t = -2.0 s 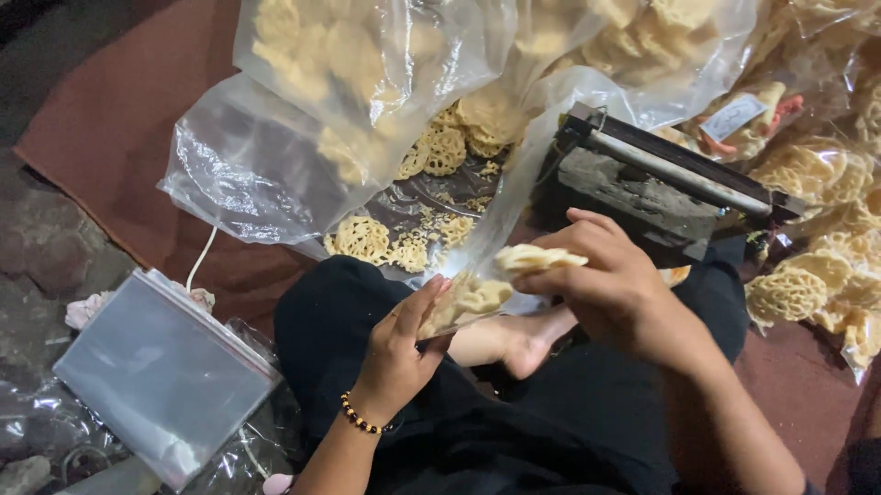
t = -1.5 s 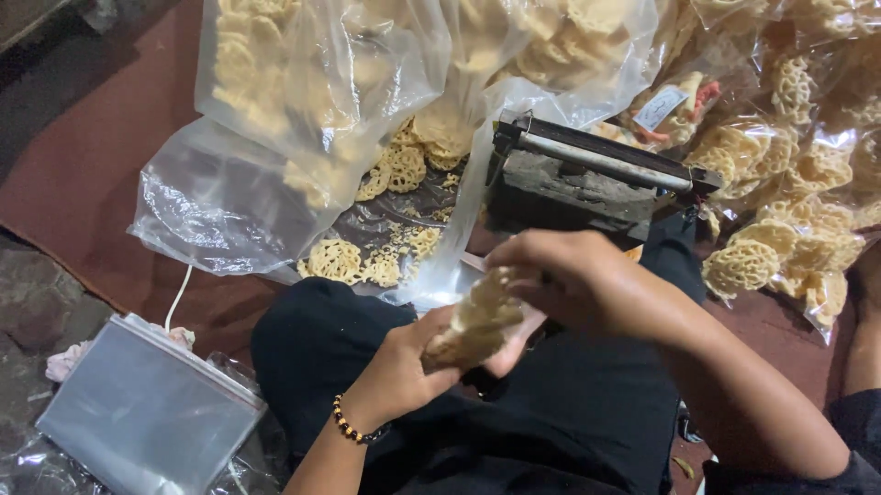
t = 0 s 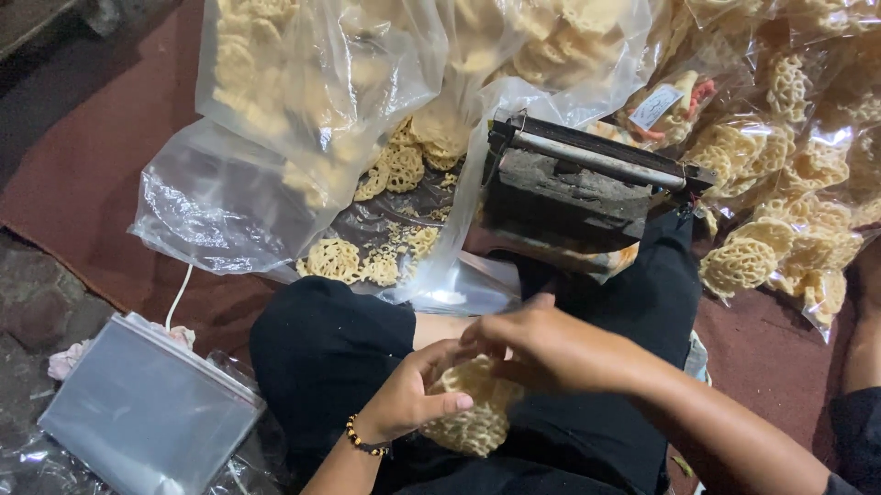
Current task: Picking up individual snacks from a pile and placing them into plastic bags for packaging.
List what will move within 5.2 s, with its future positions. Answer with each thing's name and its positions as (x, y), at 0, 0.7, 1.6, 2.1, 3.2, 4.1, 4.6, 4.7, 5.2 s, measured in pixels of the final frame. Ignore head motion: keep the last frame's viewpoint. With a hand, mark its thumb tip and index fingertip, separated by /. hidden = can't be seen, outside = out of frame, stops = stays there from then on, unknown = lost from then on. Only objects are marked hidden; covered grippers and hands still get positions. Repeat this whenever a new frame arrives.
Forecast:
small clear plastic bag of crackers: (471, 410) (463, 396) (466, 336) (522, 330) (574, 245) (485, 333) (502, 337) (500, 342) hidden
round lattice cracker: (471, 375) (451, 357) hidden hidden hidden hidden hidden hidden hidden
left hand: (466, 406)/(481, 350) (459, 388)/(460, 335) (419, 318)/(423, 301) (460, 306)/(467, 291) (544, 177)/(544, 179) (414, 314)/(419, 301) (484, 347)/(477, 312) (489, 351)/(486, 314) (488, 322)/(488, 302)
right hand: (501, 375)/(479, 351) (491, 364)/(487, 350) (536, 297)/(524, 291) (604, 326)/(590, 310) (640, 196)/(635, 203) (580, 272)/(572, 271) (522, 372)/(508, 340) (524, 376)/(505, 344) (841, 231)/(804, 153)

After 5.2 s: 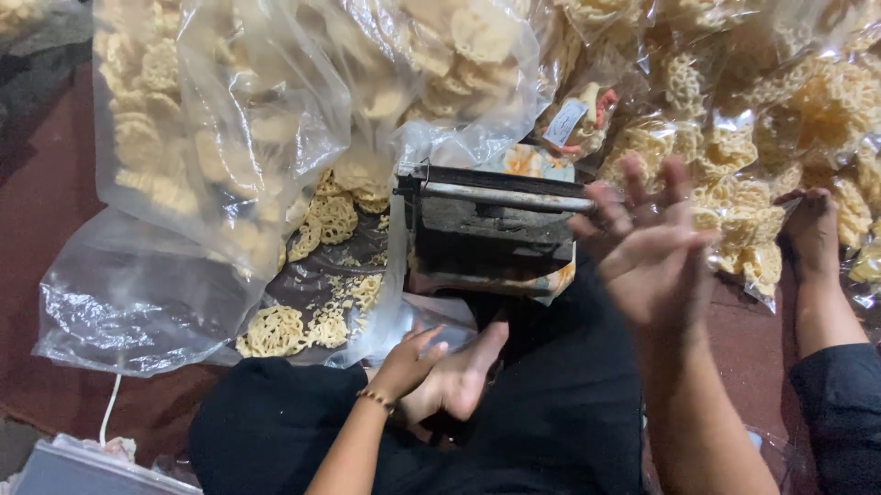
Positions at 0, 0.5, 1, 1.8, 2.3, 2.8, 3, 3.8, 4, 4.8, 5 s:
small clear plastic bag: hidden (435, 328) (422, 414) (336, 374) (337, 371) (322, 359) (317, 360) (331, 370) (333, 378) (362, 385) (344, 396)
stack of round lattice crackers: hidden hidden hidden hidden hidden hidden hidden (340, 253) (344, 256) (434, 283) (447, 292)
large clear plastic sack of crackers: (251, 148) (251, 148) (251, 148) (251, 148) (225, 105) (233, 137) (232, 157) (196, 200) stops
left hand: (442, 350)/(441, 328) (431, 344)/(417, 309) (384, 393)/(353, 348) (306, 376)/(308, 361) (319, 388)/(321, 375) (306, 376)/(305, 359) (297, 365)/(295, 348) (293, 358)/(292, 343) (301, 358)/(297, 340) (331, 374)/(318, 352) (298, 370)/(271, 350)
right hand: (712, 236)/(673, 161) (458, 367)/(444, 339) (448, 395)/(433, 397) (343, 246)/(327, 228) (302, 220)/(294, 208) (313, 225)/(316, 215) (323, 232)/(329, 223) (345, 247)/(354, 229) (350, 251)/(355, 239) (445, 285)/(452, 258) (460, 288)/(461, 269)

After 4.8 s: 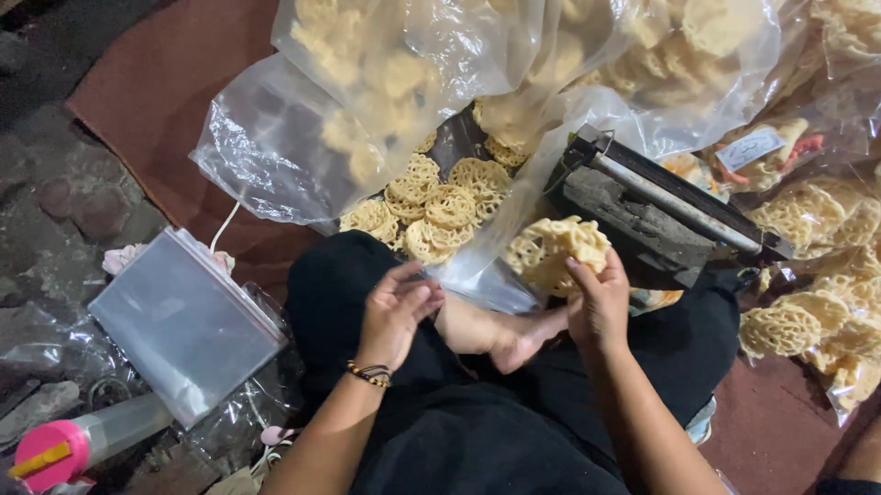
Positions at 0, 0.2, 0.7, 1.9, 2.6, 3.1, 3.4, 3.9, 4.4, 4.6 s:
small clear plastic bag: (447, 313) (435, 315) (451, 303) (498, 323) (443, 343) (410, 367) (419, 296) (465, 308) (472, 353) (463, 348)
stack of round lattice crackers: (556, 253) (563, 267) (545, 309) (498, 316) (443, 346) (414, 376) (420, 301) (465, 308) (469, 366) (460, 369)
round lattice cracker: hidden hidden hidden (445, 197) (445, 197) (450, 209) (468, 185) (537, 246) (484, 304) (462, 320)
left hand: (425, 290)/(419, 265) (405, 273)/(387, 244) (432, 303)/(434, 253) (484, 308)/(483, 313) (437, 337)/(452, 295) (389, 394)/(413, 354) (406, 313)/(407, 279) (449, 317)/(469, 273) (477, 347)/(479, 318) (470, 344)/(473, 315)
right hand: (568, 259)/(586, 237) (581, 269)/(587, 252) (573, 311)/(578, 293) (501, 298)/(503, 275) (462, 316)/(460, 307) (449, 235)/(446, 218) (505, 189)/(504, 166) (563, 228)/(542, 216) (505, 281)/(500, 272) (479, 323)/(477, 315)

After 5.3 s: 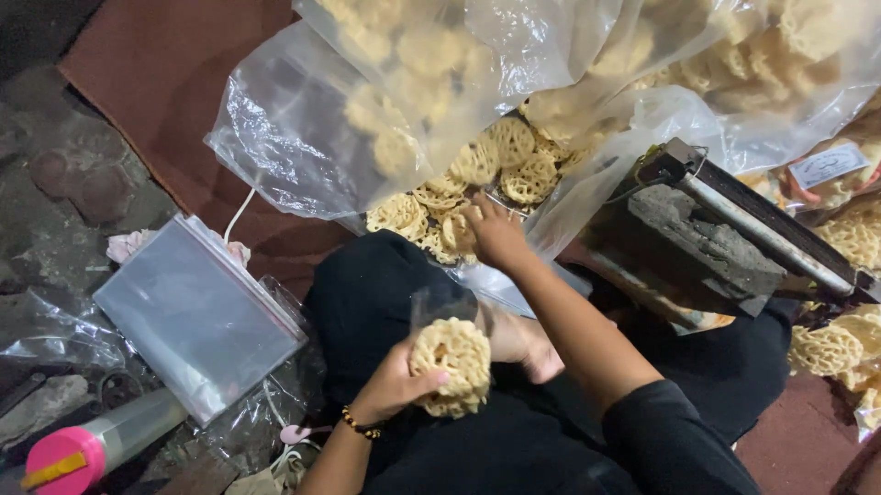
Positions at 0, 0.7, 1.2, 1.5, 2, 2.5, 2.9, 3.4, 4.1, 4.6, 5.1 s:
small clear plastic bag: (450, 357) (444, 338) (447, 339) (445, 336) (476, 349) (501, 379) (525, 394) (550, 415) (575, 420) (572, 460) (620, 431)
round lattice cracker: (452, 357) (441, 334) (446, 335) (445, 333) hidden hidden hidden hidden hidden hidden hidden
round lattice cracker: (461, 231) (482, 223) (476, 214) (484, 208) (490, 309) (530, 350) (545, 370) (603, 371) (615, 413) hidden hidden
left hand: (443, 379)/(451, 341) (438, 355)/(443, 319) (440, 357)/(444, 317) (447, 352)/(441, 314) (478, 371)/(468, 322) (506, 390)/(497, 331) (528, 385)/(533, 351) (538, 380)/(556, 356) (584, 409)/(600, 353) (545, 409)/(565, 374) (629, 396)/(648, 375)
right hand: (478, 238)/(466, 210) (502, 216)/(501, 215) (482, 210)/(491, 214) (490, 213)/(495, 193) (509, 301)/(501, 293) (547, 344)/(539, 330) (558, 355)/(565, 348) (631, 401)/(621, 397) (651, 406)/(637, 400) (638, 467)/(636, 458) (673, 399)/(667, 384)

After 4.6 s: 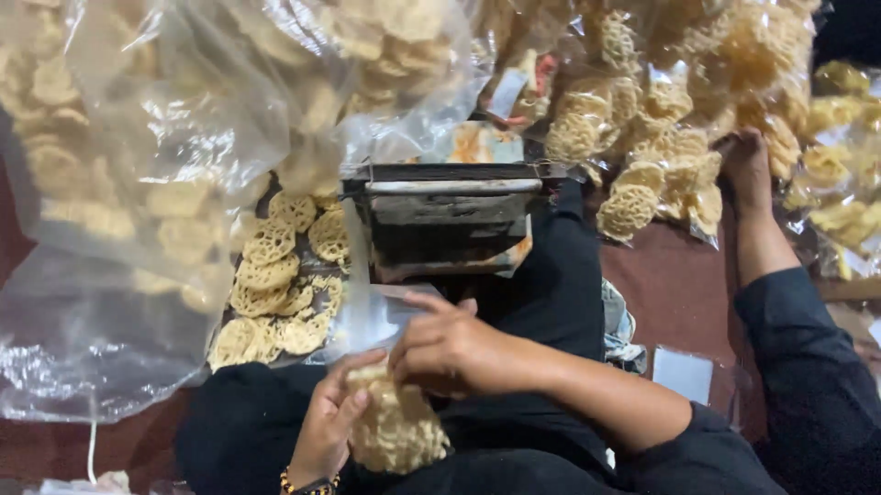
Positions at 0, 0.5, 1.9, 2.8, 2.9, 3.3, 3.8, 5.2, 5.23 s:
small clear plastic bag: (394, 418) (399, 372) (441, 264) (450, 289) (447, 312) (380, 342) (398, 365) hidden hidden
left hand: (371, 395)/(382, 355) (378, 343)/(385, 319) (405, 214)/(408, 217) (438, 265)/(439, 264) (430, 282)/(436, 279) (307, 344)/(299, 281) (357, 358)/(353, 320) (389, 336)/(413, 317) (384, 339)/(410, 317)
right hand: (417, 387)/(404, 383) (424, 321)/(419, 312) (492, 210)/(492, 212) (462, 260)/(458, 241) (452, 281)/(444, 277) (418, 385)/(404, 320) (434, 381)/(416, 345) (428, 331)/(423, 272) (422, 335)/(417, 291)

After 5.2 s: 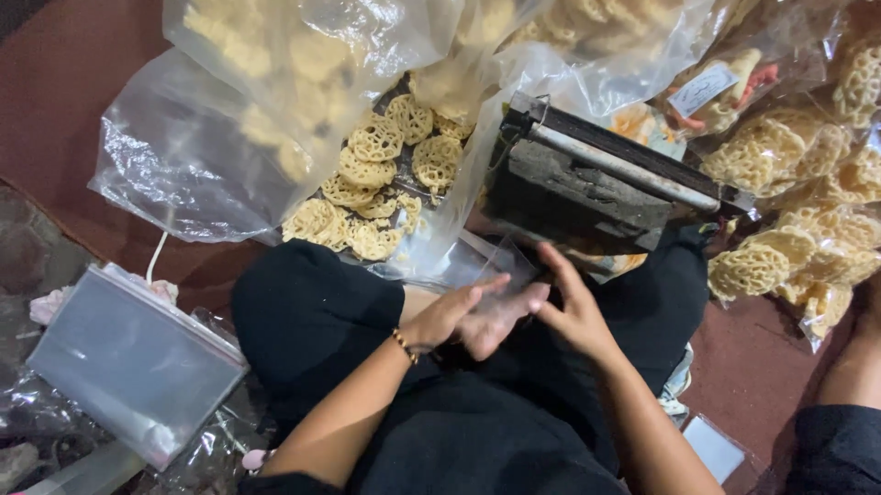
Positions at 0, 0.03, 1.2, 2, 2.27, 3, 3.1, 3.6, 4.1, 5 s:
small clear plastic bag: (501, 275) (501, 280) (317, 339) (393, 320) (401, 325) (396, 304) (401, 307) (406, 314) (416, 309) (439, 291)
stack of round lattice crackers: hidden hidden (388, 165) (442, 268) (456, 282) (419, 258) (421, 260) (435, 282) (448, 313) (477, 239)
left hand: (479, 292)/(505, 282) (477, 293)/(504, 282) (284, 352)/(277, 309) (400, 276)/(420, 251) (414, 294)/(420, 277) (377, 264)/(396, 241) (380, 261)/(400, 241) (410, 290)/(400, 257) (401, 258)/(418, 231) (424, 322)/(436, 260)
right hand: (524, 306)/(543, 246) (515, 307)/(528, 261) (393, 164)/(386, 159) (469, 278)/(466, 269) (486, 297)/(465, 267) (492, 301)/(455, 286) (490, 296)/(455, 286) (503, 318)/(461, 313) (500, 322)/(446, 277) (494, 231)/(529, 194)

